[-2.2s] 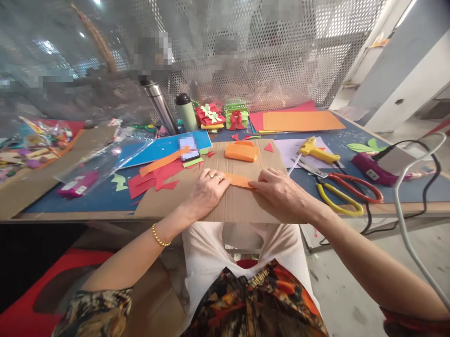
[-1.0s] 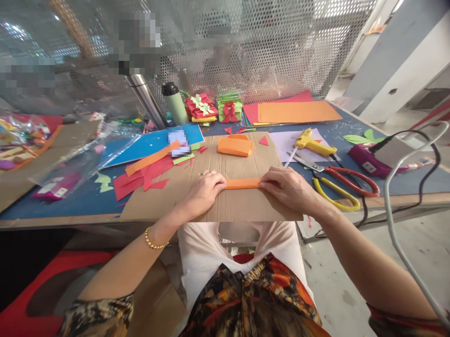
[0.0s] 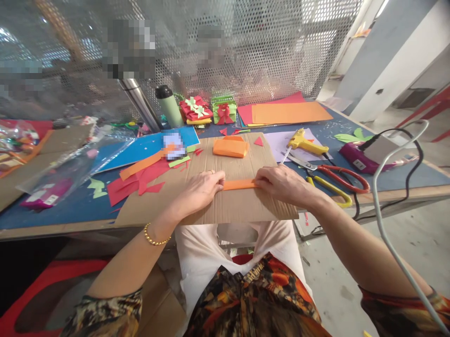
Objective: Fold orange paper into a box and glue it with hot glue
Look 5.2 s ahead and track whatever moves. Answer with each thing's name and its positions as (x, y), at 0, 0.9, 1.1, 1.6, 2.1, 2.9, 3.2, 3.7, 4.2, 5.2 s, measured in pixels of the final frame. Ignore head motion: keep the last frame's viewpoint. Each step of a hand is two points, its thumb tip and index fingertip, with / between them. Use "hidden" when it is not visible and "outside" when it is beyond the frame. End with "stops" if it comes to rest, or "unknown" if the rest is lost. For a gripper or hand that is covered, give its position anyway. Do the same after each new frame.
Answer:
flat orange paper strip: (147, 162) (147, 162) (147, 162) (147, 162) (147, 162) (148, 165) (129, 173) stops
left hand: (218, 185)/(220, 190) (213, 180)/(214, 184) (210, 178)/(213, 183) (217, 188)/(238, 179) (185, 168)/(192, 160) (117, 172)/(122, 175) (100, 187)/(102, 190) (227, 196)/(228, 185) (228, 203)/(224, 185) (233, 207)/(230, 187)
right hand: (257, 179)/(259, 186) (261, 180)/(261, 187) (262, 181)/(263, 187) (274, 181)/(270, 183) (239, 215)/(235, 190) (239, 212)/(236, 189) (238, 213)/(236, 190) (239, 214)/(232, 189) (238, 216)/(236, 189) (244, 220)/(241, 188)

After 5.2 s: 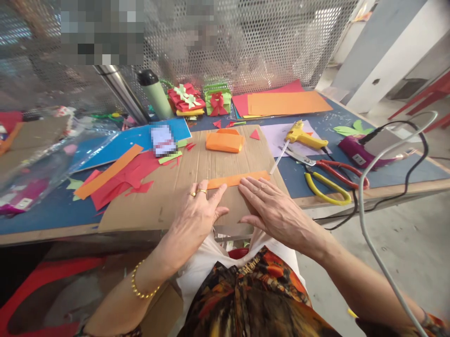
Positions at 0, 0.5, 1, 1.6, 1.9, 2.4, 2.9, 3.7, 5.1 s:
left hand: (228, 208)/(224, 185) (241, 201)/(233, 181) (232, 185)/(229, 185) (229, 180)/(227, 184) (230, 180)/(231, 177) (237, 185)/(238, 186) (232, 191)/(241, 182) (227, 195)/(234, 184) (199, 189)/(204, 194)
right hand: (240, 221)/(236, 187) (261, 176)/(253, 173) (256, 174)/(255, 180) (254, 175)/(255, 179) (257, 174)/(256, 177) (260, 185)/(254, 182) (252, 201)/(255, 185) (239, 199)/(244, 194) (251, 185)/(254, 191)

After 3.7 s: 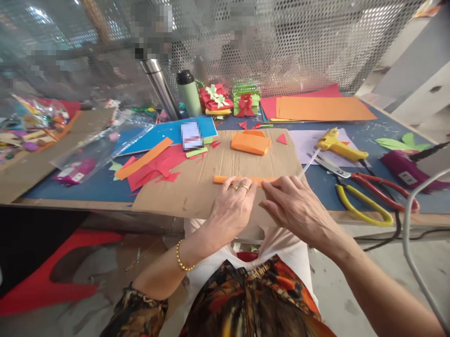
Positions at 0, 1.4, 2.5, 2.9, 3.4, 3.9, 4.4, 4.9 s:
left hand: (249, 195)/(256, 185) (222, 184)/(226, 190) (226, 174)/(225, 182) (223, 175)/(225, 178) (228, 175)/(231, 179) (234, 188)/(255, 176) stops
right hand: (262, 200)/(265, 196) (275, 188)/(276, 195) (271, 177)/(272, 184) (271, 175)/(270, 180) (280, 179)/(279, 185) (263, 194)/(269, 184) (289, 189)/(300, 196) (251, 203)/(256, 183)

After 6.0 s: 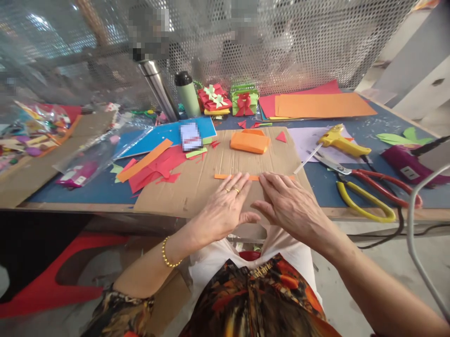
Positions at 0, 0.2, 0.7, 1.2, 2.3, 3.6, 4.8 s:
left hand: (262, 222)/(251, 182) (249, 218)/(236, 180) (264, 208)/(247, 174) (271, 212)/(258, 178) (232, 199)/(217, 172) (240, 200)/(213, 171) (265, 215)/(251, 178)
right hand: (251, 203)/(258, 179) (252, 203)/(258, 179) (251, 201)/(258, 183) (271, 203)/(279, 194) (255, 201)/(256, 179) (259, 196)/(259, 177) (279, 192)/(278, 190)

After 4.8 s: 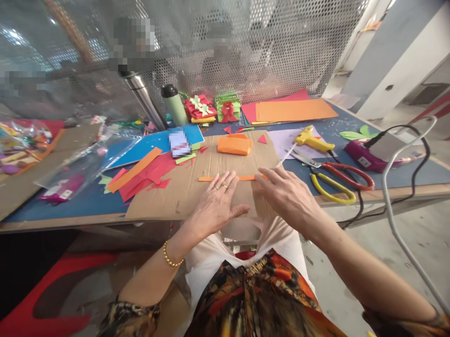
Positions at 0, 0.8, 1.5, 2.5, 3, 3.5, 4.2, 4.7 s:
folded orange paper strip: (238, 178) (244, 158) (233, 140) (289, 95) (254, 147) (252, 145) (250, 142) (255, 133)
orange paper box: (235, 145) (235, 145) (235, 145) (236, 143) (233, 145) (235, 149) (234, 137) (229, 136)
left hand: (252, 209)/(238, 178) (238, 158)/(236, 167) (231, 138)/(231, 145) (228, 144)/(227, 152) (223, 145)/(222, 139) (228, 150)/(229, 143) (223, 139)/(223, 137) (218, 134)/(214, 129)
right hand: (262, 187)/(262, 186) (252, 152)/(251, 157) (226, 122)/(234, 138) (293, 82)/(286, 99) (250, 133)/(256, 137) unknown

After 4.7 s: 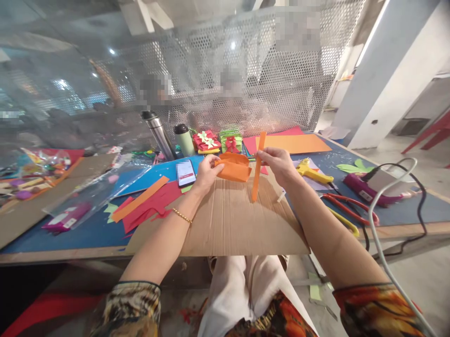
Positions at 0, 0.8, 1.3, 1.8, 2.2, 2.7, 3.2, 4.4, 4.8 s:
folded orange paper strip: (258, 167) (265, 172) (263, 170) (251, 180) (265, 162) (268, 162) (263, 164) (234, 185) (232, 198)
orange paper box: (233, 168) (238, 187) (234, 190) (234, 209) (235, 171) (240, 153) (235, 162) (233, 173) (211, 178)
left hand: (223, 166)/(220, 161) (234, 177)/(235, 160) (232, 178)/(236, 164) unknown
right hand: (253, 153)/(254, 158) (247, 153)/(254, 161) (239, 161)/(248, 166) (234, 187)/(243, 188) (247, 160)/(254, 162) (257, 146)/(266, 153) (248, 152)/(259, 158) (246, 185)/(249, 194) (323, 156)/(320, 161)

